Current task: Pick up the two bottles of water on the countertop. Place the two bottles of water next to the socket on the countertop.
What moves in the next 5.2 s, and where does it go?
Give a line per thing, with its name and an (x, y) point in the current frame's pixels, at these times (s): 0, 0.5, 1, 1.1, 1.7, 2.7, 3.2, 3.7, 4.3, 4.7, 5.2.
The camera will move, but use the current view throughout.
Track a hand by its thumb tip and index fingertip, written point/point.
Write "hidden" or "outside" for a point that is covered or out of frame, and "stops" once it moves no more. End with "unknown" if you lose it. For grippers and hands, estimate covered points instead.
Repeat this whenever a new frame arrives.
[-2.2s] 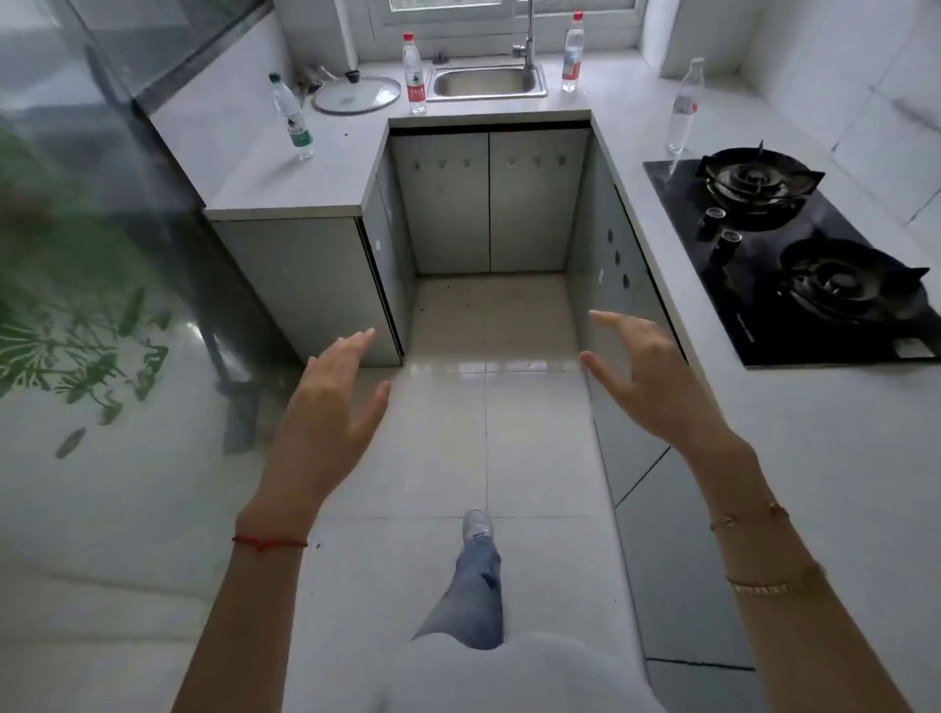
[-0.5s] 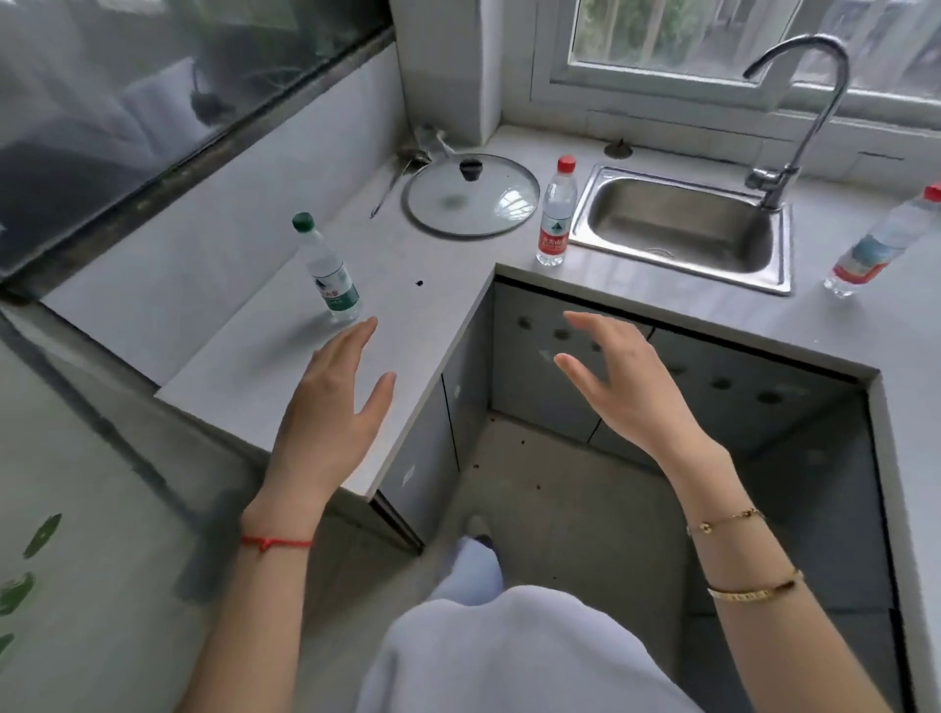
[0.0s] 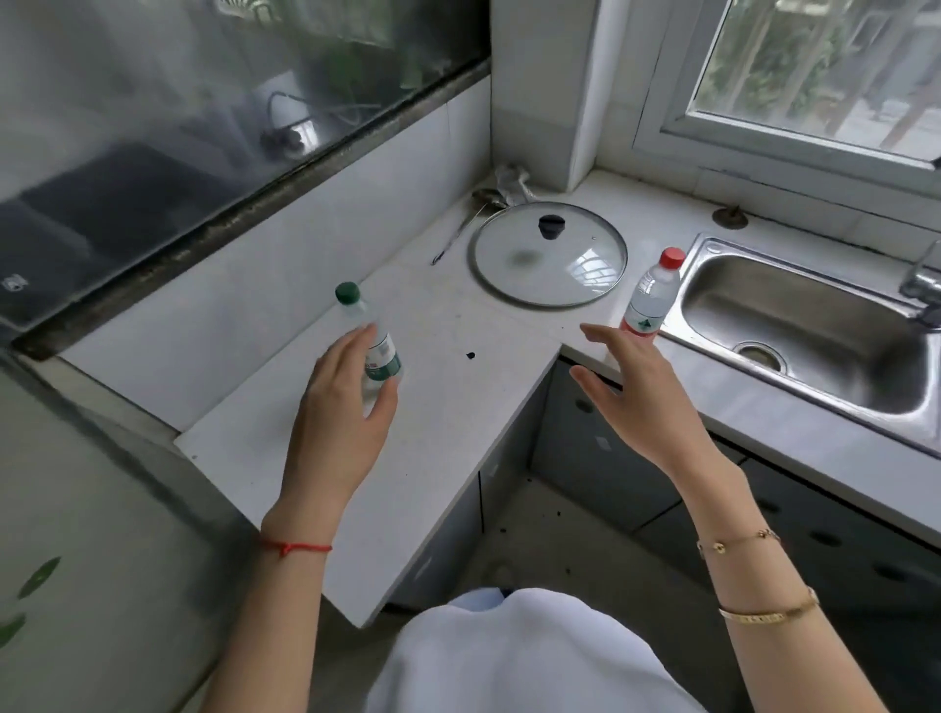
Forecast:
green-capped water bottle with green label: (372, 343) (372, 343) (413, 342) (438, 336) (541, 318) (648, 492) outside outside hidden hidden hidden
red-capped water bottle with red label: (651, 298) (651, 298) (651, 298) (651, 298) (645, 311) (760, 558) outside hidden hidden hidden hidden
left hand: (394, 377)/(374, 324) (372, 295)/(350, 265) (400, 297)/(417, 282) (427, 292)/(441, 273) (547, 273)/(558, 253) (675, 459)/(715, 445) outside unknown
right hand: (576, 369)/(584, 326) (551, 297)/(553, 264) (582, 266)/(589, 236) (608, 256)/(618, 226) (664, 274)/(669, 251) (828, 562)/(836, 522) outside unknown

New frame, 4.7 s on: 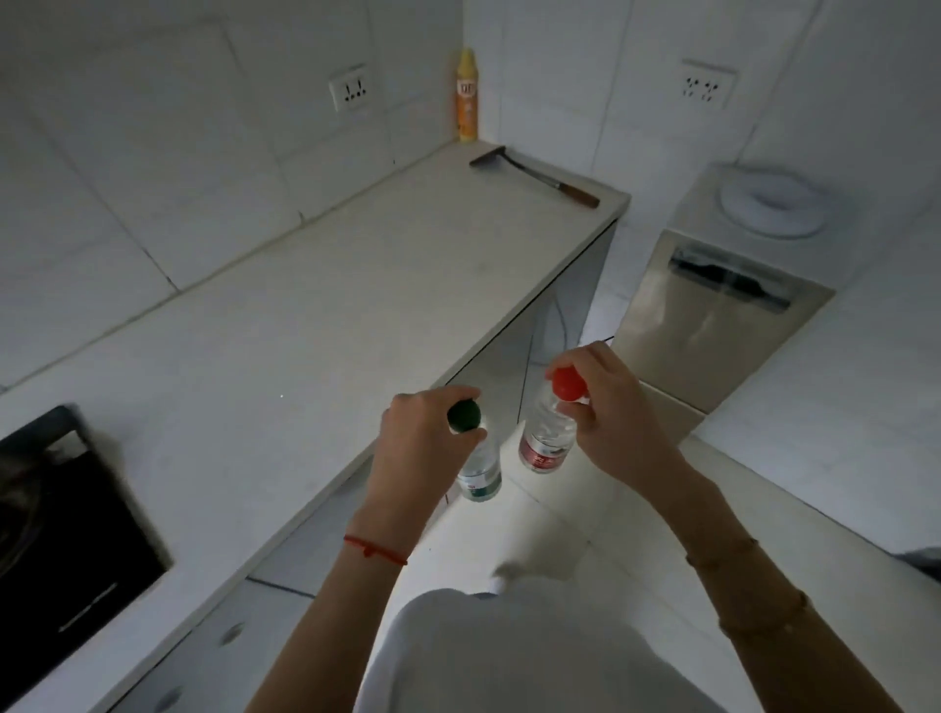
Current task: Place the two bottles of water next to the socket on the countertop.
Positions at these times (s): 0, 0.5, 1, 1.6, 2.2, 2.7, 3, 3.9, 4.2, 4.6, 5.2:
green-capped water bottle with green label: (478, 460) (495, 300) (493, 213) (422, 158) (380, 151) (374, 150) (371, 150) (358, 163) stops
red-capped water bottle with red label: (550, 426) (542, 261) (519, 165) (443, 125) (397, 125) (393, 125) (390, 125) stops
left hand: (482, 434)/(478, 390) (501, 262)/(494, 235) (498, 174)/(485, 155) (425, 117)/(409, 103) (381, 114)/(362, 104) (374, 113)/(357, 102) (370, 112)/(349, 102) (374, 155)/(353, 154) (372, 154)/(353, 151) (374, 152)/(345, 147) (390, 136)/(369, 123)
right hand: (565, 411)/(554, 374) (547, 247)/(541, 219) (515, 158)/(507, 136) (440, 109)/(429, 91) (391, 110)/(383, 95) (384, 109)/(377, 94) (376, 107)/(375, 95) (385, 150)/(386, 140) (385, 149)/(387, 139) (388, 147)/(389, 136) (427, 120)/(418, 106)

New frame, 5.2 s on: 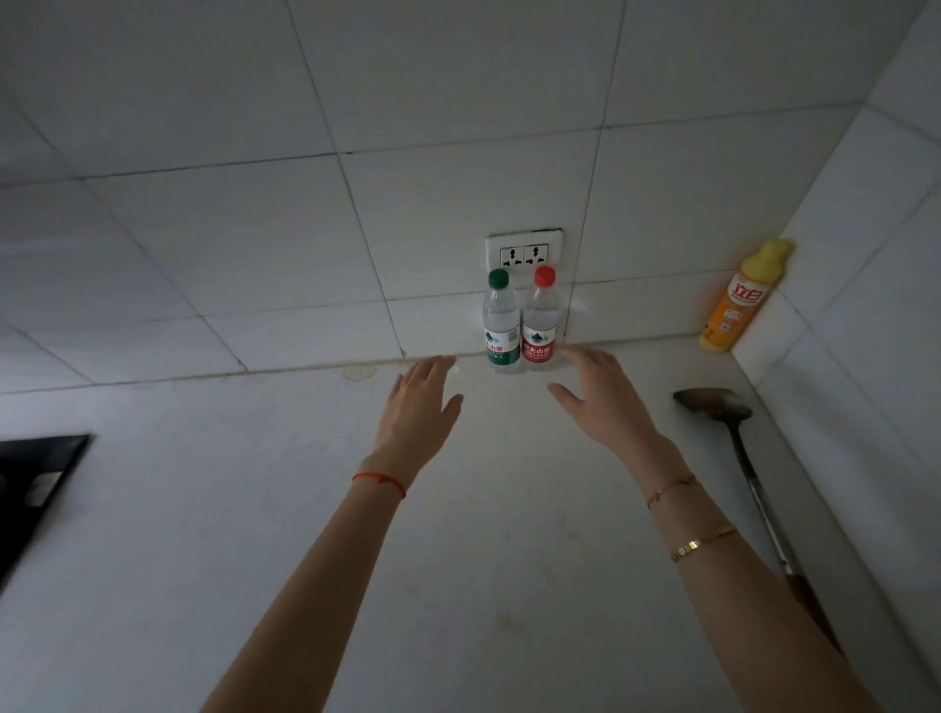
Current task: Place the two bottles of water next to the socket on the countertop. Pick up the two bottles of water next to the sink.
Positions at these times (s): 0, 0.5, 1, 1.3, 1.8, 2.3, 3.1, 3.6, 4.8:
left hand: (458, 394)/(449, 354) (373, 581)/(368, 517) outside outside unknown
right hand: (553, 385)/(564, 348) (529, 525)/(542, 458) (339, 705)/(337, 618) outside outside outside outside outside outside

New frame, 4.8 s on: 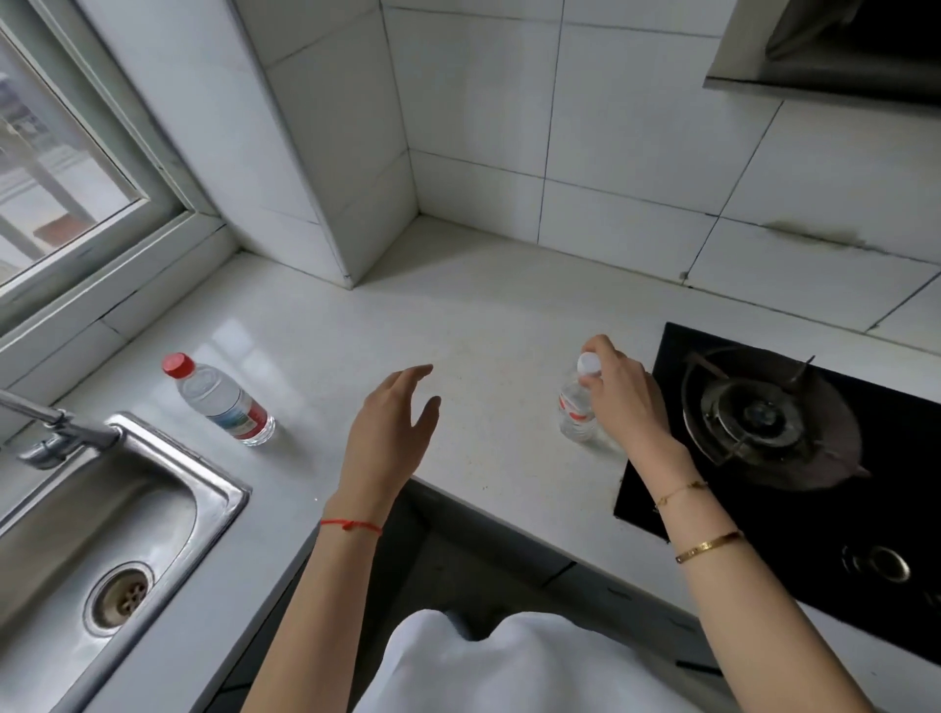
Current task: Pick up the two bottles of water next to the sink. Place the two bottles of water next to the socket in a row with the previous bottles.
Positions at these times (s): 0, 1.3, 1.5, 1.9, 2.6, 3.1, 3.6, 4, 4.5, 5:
red-capped water bottle with blue and red label: (222, 401) (245, 402) (279, 404) (362, 427) (562, 615) outside outside outside hidden hidden
white-capped clear water bottle: (579, 403) (365, 393) (378, 396) (448, 448) outside outside outside hidden hidden hidden
left hand: (437, 396)/(429, 362) (199, 381)/(186, 357) (229, 376)/(220, 343) (320, 405)/(325, 375) (571, 658)/(606, 617) outside unknown
right hand: (596, 375)/(591, 361) (338, 361)/(328, 344) (351, 369)/(344, 348) (423, 431)/(425, 403) outside outside unknown

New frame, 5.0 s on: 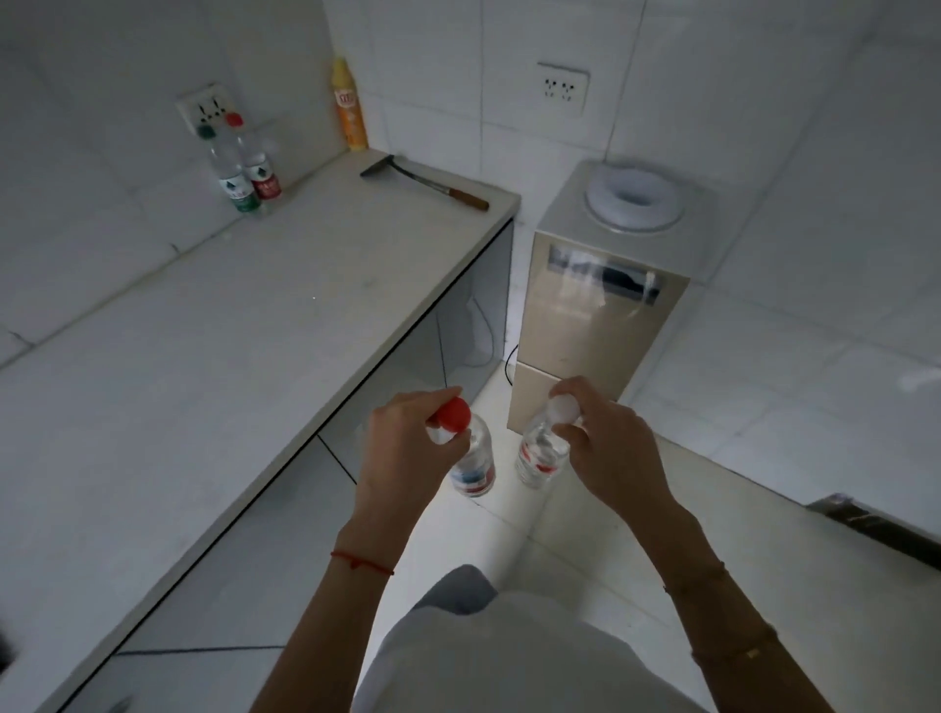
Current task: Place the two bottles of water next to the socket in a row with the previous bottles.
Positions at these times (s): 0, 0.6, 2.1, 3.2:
red-capped water bottle with blue and red label: (469, 453) (405, 278) (252, 142) (247, 181)
white-capped clear water bottle: (545, 445) (448, 267) (266, 137) (269, 166)
left hand: (472, 437)/(460, 390) (403, 267)/(389, 238) (242, 126)/(232, 119) (268, 186)/(241, 187)
right hand: (556, 422)/(558, 400) (451, 250)/(443, 231) (262, 125)/(253, 111) (277, 181)/(271, 163)

